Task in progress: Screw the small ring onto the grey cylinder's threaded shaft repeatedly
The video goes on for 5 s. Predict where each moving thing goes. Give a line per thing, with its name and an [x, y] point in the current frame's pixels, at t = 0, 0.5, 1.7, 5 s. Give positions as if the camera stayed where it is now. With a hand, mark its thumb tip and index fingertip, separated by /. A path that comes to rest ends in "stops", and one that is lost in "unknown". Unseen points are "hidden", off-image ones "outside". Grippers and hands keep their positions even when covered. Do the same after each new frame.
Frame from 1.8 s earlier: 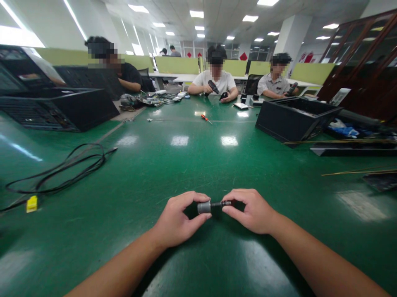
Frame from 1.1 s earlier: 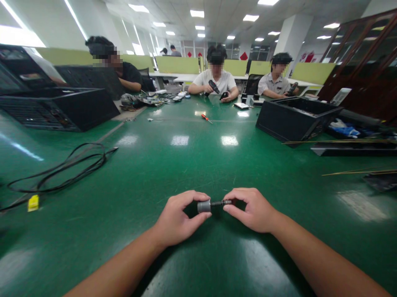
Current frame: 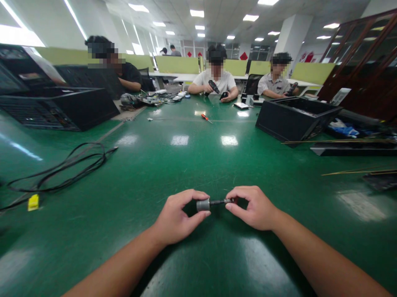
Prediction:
right hand: [228, 207]/[226, 207] [229, 206]/[227, 206] [231, 205]/[230, 204] [226, 223]/[215, 211]

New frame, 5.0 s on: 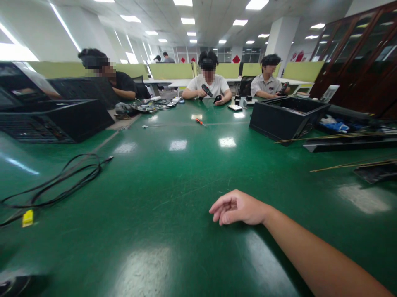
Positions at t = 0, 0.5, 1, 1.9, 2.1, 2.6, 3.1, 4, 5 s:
grey cylinder with threaded shaft and ring: [20, 284] [100, 242] [143, 220] [208, 207] [210, 211] stops
right hand: [221, 226]/[210, 215] [220, 227]/[210, 215] [218, 224]/[210, 214] [219, 220]/[212, 205] [218, 218]/[211, 204] [216, 218]/[212, 214] [216, 218]/[213, 216] stops

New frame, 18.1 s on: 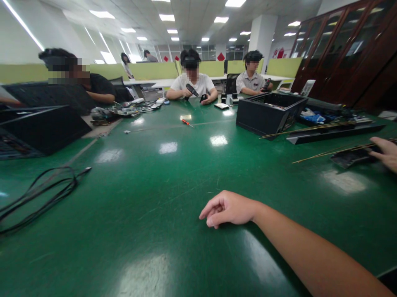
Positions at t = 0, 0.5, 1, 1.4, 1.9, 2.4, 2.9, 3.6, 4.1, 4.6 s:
grey cylinder with threaded shaft and ring: hidden hidden [144, 238] [202, 208] [203, 211] [202, 212] stops
right hand: [207, 230]/[199, 222] [207, 231]/[199, 223] [205, 230]/[195, 204] [211, 223]/[206, 208] [209, 223]/[207, 214] [208, 221]/[206, 215] [205, 215]/[207, 216] stops

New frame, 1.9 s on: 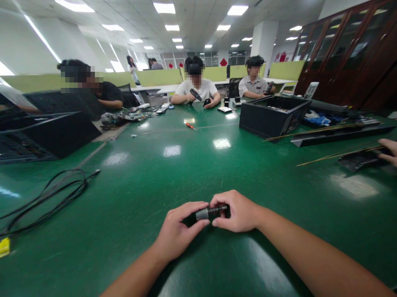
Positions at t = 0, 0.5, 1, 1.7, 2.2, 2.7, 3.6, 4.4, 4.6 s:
right hand: [214, 225]/[211, 216] [213, 223]/[210, 217] [210, 217]/[211, 218] stops

